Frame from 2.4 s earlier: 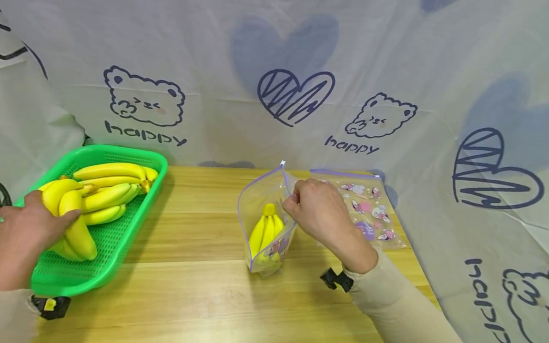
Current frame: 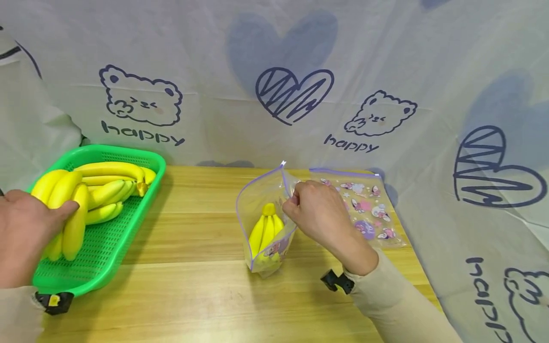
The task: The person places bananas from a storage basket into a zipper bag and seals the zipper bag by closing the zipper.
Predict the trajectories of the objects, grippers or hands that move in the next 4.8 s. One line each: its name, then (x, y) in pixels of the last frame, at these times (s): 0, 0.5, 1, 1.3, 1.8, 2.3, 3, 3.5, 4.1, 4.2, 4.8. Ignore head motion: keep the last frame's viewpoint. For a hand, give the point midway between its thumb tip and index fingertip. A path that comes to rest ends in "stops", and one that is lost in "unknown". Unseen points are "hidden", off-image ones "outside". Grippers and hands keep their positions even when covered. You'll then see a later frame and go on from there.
large yellow banana bunch: (82, 203) (100, 191) (117, 180) (140, 174) (185, 183) (218, 204) (224, 232) (231, 222) (240, 220) (240, 223) (244, 231)
clear printed zipper bag with purple zip: (266, 224) (268, 224) (268, 223) (268, 223) (266, 224) (263, 230) (260, 243) (258, 244) (265, 239) (266, 239) (260, 239)
right hand: (296, 206) (297, 206) (298, 206) (296, 203) (297, 200) (290, 202) (279, 206) (269, 214) (272, 223) (271, 220) (268, 213)

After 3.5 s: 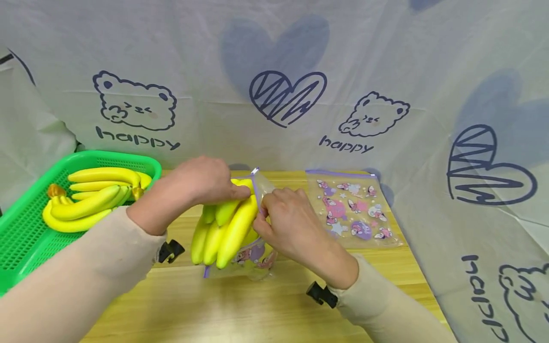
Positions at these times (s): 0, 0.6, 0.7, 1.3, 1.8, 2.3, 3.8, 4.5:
large yellow banana bunch: (226, 225) (234, 223) (235, 225) (240, 234) (249, 224) (252, 223) (250, 232) (246, 235)
clear printed zipper bag with purple zip: (253, 246) (260, 241) (261, 241) (255, 241) (254, 234) (253, 228) (250, 234) (244, 232)
left hand: (234, 196) (235, 188) (237, 184) (243, 177) (252, 186) (242, 190) (211, 196) (222, 176)
right hand: (263, 216) (267, 225) (266, 222) (263, 215) (270, 208) (277, 203) (276, 197) (263, 196)

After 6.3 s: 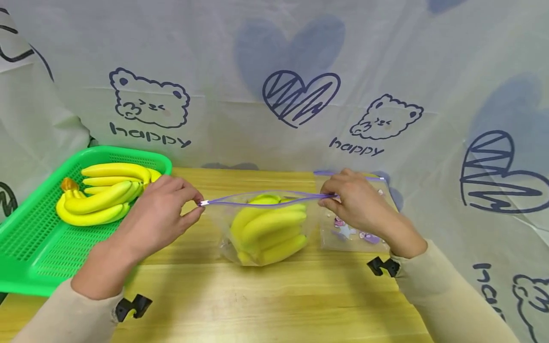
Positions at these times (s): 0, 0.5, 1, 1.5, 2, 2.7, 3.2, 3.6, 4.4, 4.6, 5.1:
large yellow banana bunch: (267, 231) (265, 229) (265, 237) (263, 237) (262, 245) (260, 247) (260, 249) (257, 244) (257, 239) (255, 236) (252, 235)
clear printed zipper bag with purple zip: (265, 227) (265, 221) (264, 231) (265, 229) (264, 238) (261, 240) (261, 241) (258, 236) (255, 234) (252, 233) (249, 232)
left hand: (205, 205) (209, 198) (208, 203) (219, 202) (227, 200) (218, 202) (220, 199) (209, 198) (201, 195) (195, 196) (187, 195)
right hand: (316, 201) (311, 195) (317, 207) (298, 200) (238, 198) (238, 200) (238, 200) (244, 200) (253, 198) (260, 198) (272, 196)

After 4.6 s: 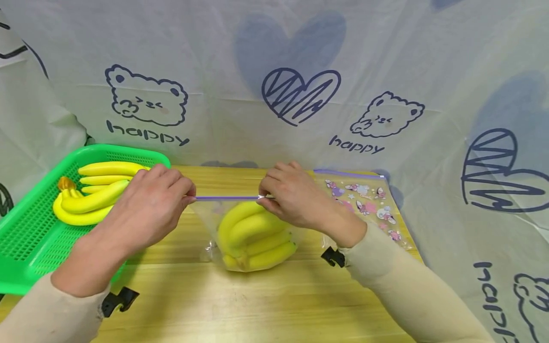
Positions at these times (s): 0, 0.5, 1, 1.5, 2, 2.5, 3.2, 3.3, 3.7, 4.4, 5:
large yellow banana bunch: (254, 236) (251, 234) (246, 234) (239, 233) (234, 195) (236, 190) (232, 213) (233, 215) (231, 226) (231, 219) (218, 195)
clear printed zipper bag with purple zip: (251, 232) (248, 231) (243, 231) (237, 229) (233, 192) (234, 185) (231, 214) (232, 217) (232, 229) (231, 221) (219, 198)
left hand: (193, 196) (185, 195) (178, 193) (170, 191) (173, 156) (173, 179) (175, 236) (175, 238) (196, 243) (226, 238) (211, 211)
right hand: (259, 197) (271, 196) (284, 194) (294, 193) (287, 165) (285, 183) (281, 235) (280, 238) (264, 241) (254, 229) (242, 206)

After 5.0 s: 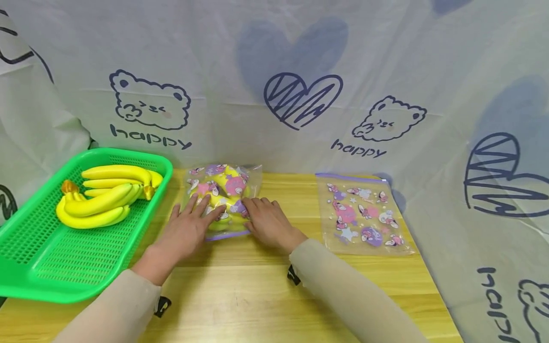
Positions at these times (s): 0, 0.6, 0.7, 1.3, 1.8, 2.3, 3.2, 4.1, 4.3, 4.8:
clear printed zipper bag with purple zip: (362, 213) (362, 213) (362, 213) (362, 213) (366, 214) (352, 213) (322, 238) (321, 246) stops
left hand: (213, 214) (212, 210) (214, 211) (236, 215) (266, 233) (270, 248) (276, 254) (289, 290) (283, 277) (273, 270)
right hand: (244, 210) (247, 206) (251, 206) (294, 204) (325, 218) (320, 240) (320, 254) (310, 239) (304, 243) (297, 242)

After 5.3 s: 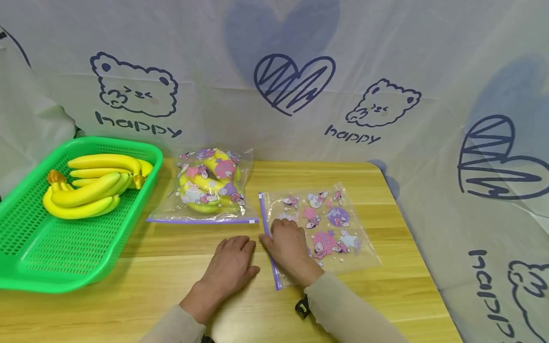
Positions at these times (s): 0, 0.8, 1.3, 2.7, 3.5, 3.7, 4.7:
clear printed zipper bag with purple zip: (315, 233) (319, 234) (317, 227) (307, 219) (269, 238) (272, 227) (271, 226)
left hand: (255, 251) (257, 250) (274, 228) (249, 212) (219, 217) (216, 215) (227, 205)
right hand: (266, 232) (277, 231) (287, 221) (301, 210) (303, 218) (317, 212) (307, 209)

